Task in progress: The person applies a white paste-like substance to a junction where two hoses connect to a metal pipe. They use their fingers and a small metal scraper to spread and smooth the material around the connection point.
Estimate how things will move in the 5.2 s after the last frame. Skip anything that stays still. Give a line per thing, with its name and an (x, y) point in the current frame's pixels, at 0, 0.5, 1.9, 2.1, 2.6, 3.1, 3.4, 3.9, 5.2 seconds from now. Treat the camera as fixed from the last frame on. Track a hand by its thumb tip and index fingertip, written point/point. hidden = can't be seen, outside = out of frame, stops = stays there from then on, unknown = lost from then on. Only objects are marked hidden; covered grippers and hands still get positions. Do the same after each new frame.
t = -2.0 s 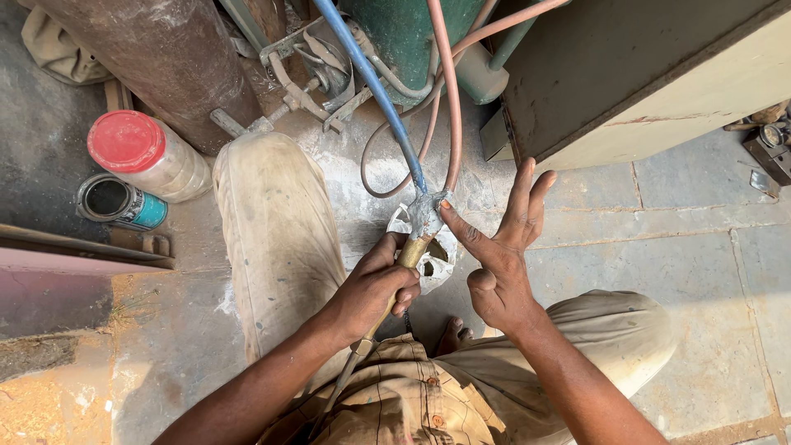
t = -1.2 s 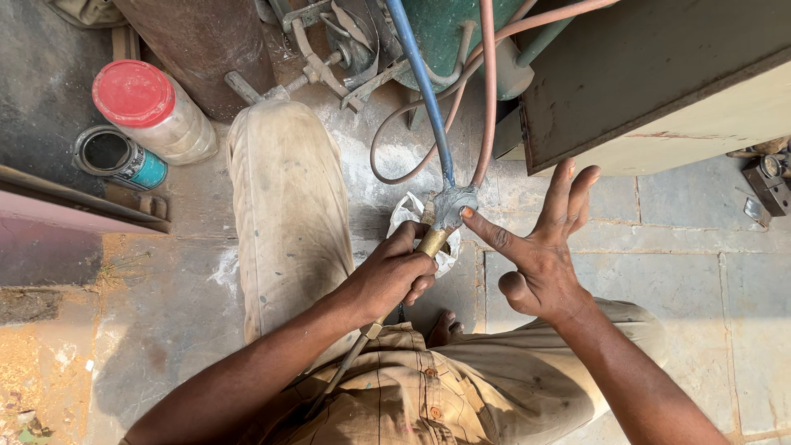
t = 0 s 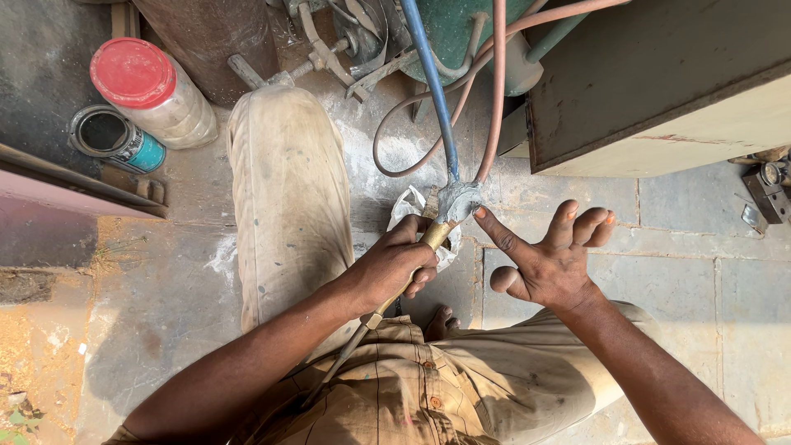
brass welding torch with hoses: (431, 240) (431, 243) (410, 239) (411, 244) (414, 250) (411, 251) (417, 252) (415, 249) (416, 245)
left hand: (431, 254)/(438, 244) (430, 258)/(438, 246) (409, 250)/(427, 238) (405, 257)/(431, 244) (406, 261)/(435, 242) stops
right hand: (483, 273)/(482, 209) (464, 290)/(450, 223) (477, 278)/(462, 225) (502, 283)/(458, 235) (417, 283)/(430, 229) (409, 295)/(425, 228) (419, 289)/(432, 228) (424, 307)/(439, 231) (493, 281)/(463, 231)

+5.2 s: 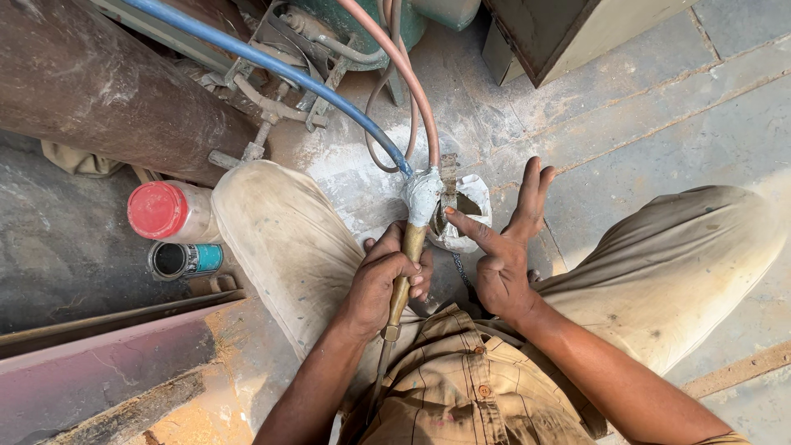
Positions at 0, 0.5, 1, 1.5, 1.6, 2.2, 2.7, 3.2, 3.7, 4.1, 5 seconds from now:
brass welding torch with hoses: (413, 244) (418, 245) (415, 243) (449, 253) (459, 254) (488, 255) (469, 255) (464, 252) (459, 249) (451, 252) (379, 215)
left hand: (412, 267)/(429, 236) (416, 267)/(436, 237) (409, 269)/(429, 239) (404, 281)/(446, 249) (403, 284)/(449, 253) (411, 285)/(458, 255) (410, 286)/(457, 256) (412, 283)/(458, 254) (412, 280)/(456, 249) (413, 281)/(457, 250) (393, 239)/(353, 203)
right hand: (489, 253)/(449, 209) (484, 244)/(433, 196) (517, 249)/(438, 219) (542, 256)/(464, 217) (575, 250)/(480, 213) (577, 213)/(461, 197) (542, 255)/(488, 196) (559, 215)/(483, 199) (564, 198)/(470, 195) (578, 229)/(480, 186) (442, 158)/(470, 123)

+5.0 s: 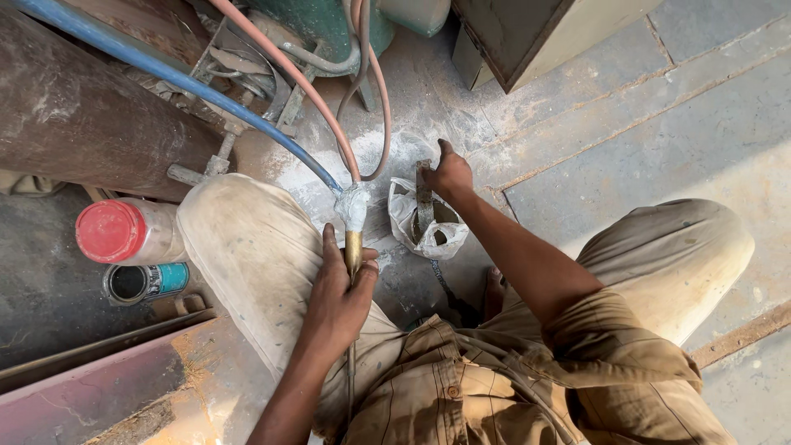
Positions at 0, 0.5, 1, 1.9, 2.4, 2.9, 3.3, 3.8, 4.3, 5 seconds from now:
brass welding torch with hoses: (353, 251) (322, 332) stops
small bent metal scraper: (424, 198) (435, 200) (451, 136) (407, 144) (433, 153) (451, 184) (441, 182) (450, 202) (439, 196) (478, 208)
left hand: (370, 262)/(326, 225) (346, 271)/(289, 226) (422, 179)/(380, 124) (416, 163)/(398, 172) (419, 170)/(401, 179) (417, 182)/(408, 180) (413, 182)/(403, 179) (419, 188)/(410, 180) (413, 183)/(406, 181) (446, 199)/(439, 193)
right hand: (415, 169)/(442, 134) (411, 163)/(430, 129) (462, 121)/(467, 75) (474, 211)/(482, 165) (452, 252)/(461, 202) (442, 254)/(453, 212) (440, 253)/(445, 212) (439, 245)/(437, 203) (460, 233)/(448, 204) (469, 200)/(538, 95)

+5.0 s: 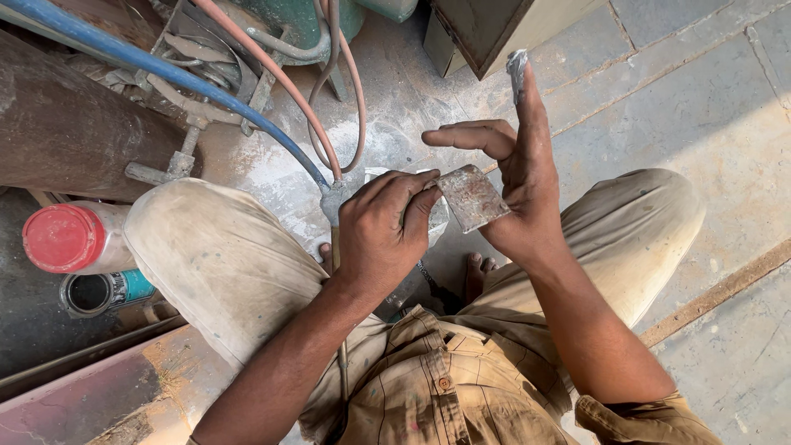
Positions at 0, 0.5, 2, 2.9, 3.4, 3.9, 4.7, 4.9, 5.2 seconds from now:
brass welding torch with hoses: (336, 244) (338, 247) (447, 265) (452, 278) (441, 266) (432, 271) (430, 279) (427, 281) (421, 284)
small bent metal scraper: (467, 199) (417, 173) hidden hidden hidden hidden hidden hidden hidden
left hand: (433, 191)/(426, 185) (359, 250)/(292, 220) (487, 290)/(456, 279) (491, 302)/(466, 282) (478, 293)/(459, 273) (471, 297)/(452, 277) (463, 311)/(467, 260) (449, 319)/(467, 258) (440, 316)/(452, 258)
right hand: (456, 191)/(524, 84) (436, 166)/(467, 98) (554, 277)/(505, 238) (513, 277)/(484, 206) (530, 304)/(458, 231) (539, 274)/(463, 228) (496, 310)/(450, 241) (490, 303)/(448, 240) (535, 270)/(543, 205)

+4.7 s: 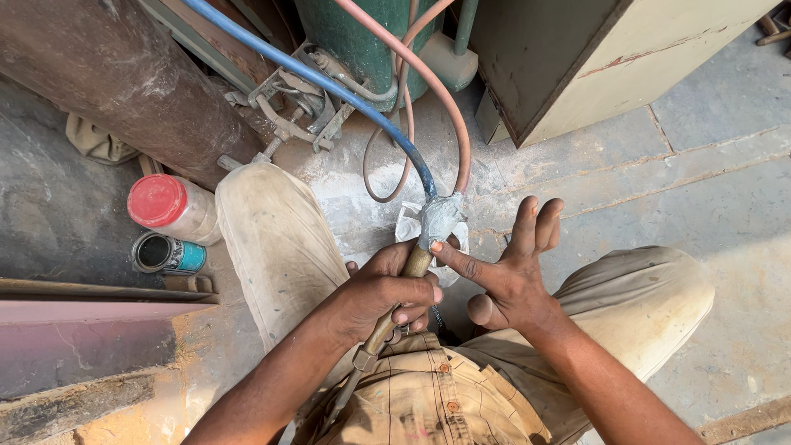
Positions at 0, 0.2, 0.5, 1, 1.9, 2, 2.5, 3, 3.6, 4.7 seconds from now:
brass welding torch with hoses: (415, 265) (412, 263) (407, 268) (395, 284) (453, 239) (450, 235) (444, 227) (428, 231) (424, 231) (415, 231)
left hand: (436, 295)/(452, 262) (422, 295)/(451, 258) (416, 295)/(440, 258) (421, 308)/(420, 289) (494, 276)/(459, 275) (491, 270)/(460, 271) (476, 261)/(460, 258) (458, 264)/(447, 259) (453, 262)/(443, 260) (443, 262)/(433, 260)
right hand: (468, 309)/(443, 247) (466, 306)/(443, 248) (501, 269)/(515, 217) (442, 169)/(511, 104) (725, 277)/(553, 218) (694, 267)/(536, 213) (560, 290)/(478, 207) (549, 287)/(477, 201) (496, 255)/(470, 208) (487, 250)/(488, 183)

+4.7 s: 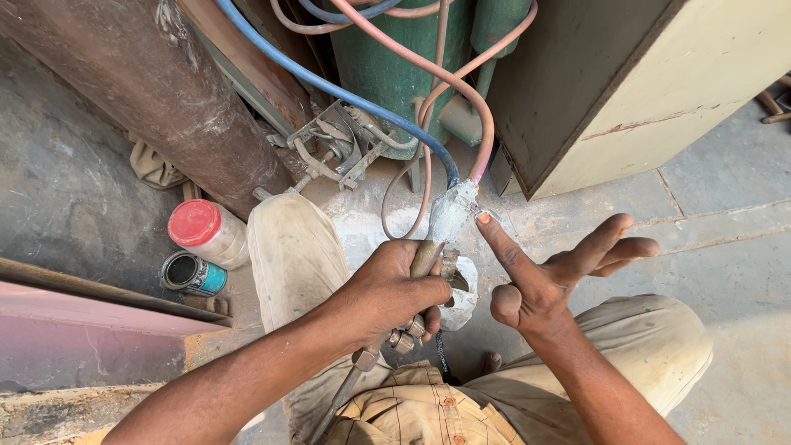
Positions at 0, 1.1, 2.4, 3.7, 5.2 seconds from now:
brass welding torch with hoses: (424, 260) (423, 259) (419, 264) (415, 264) (406, 265)
left hand: (447, 290)/(439, 288) (444, 291)/(445, 275) (440, 295)/(441, 264) (437, 291)/(439, 262) (425, 294)/(426, 272)
right hand: (489, 283)/(492, 225) (464, 301)/(455, 252) (463, 275)/(455, 245) (459, 293)/(456, 245) (483, 279)/(468, 231)

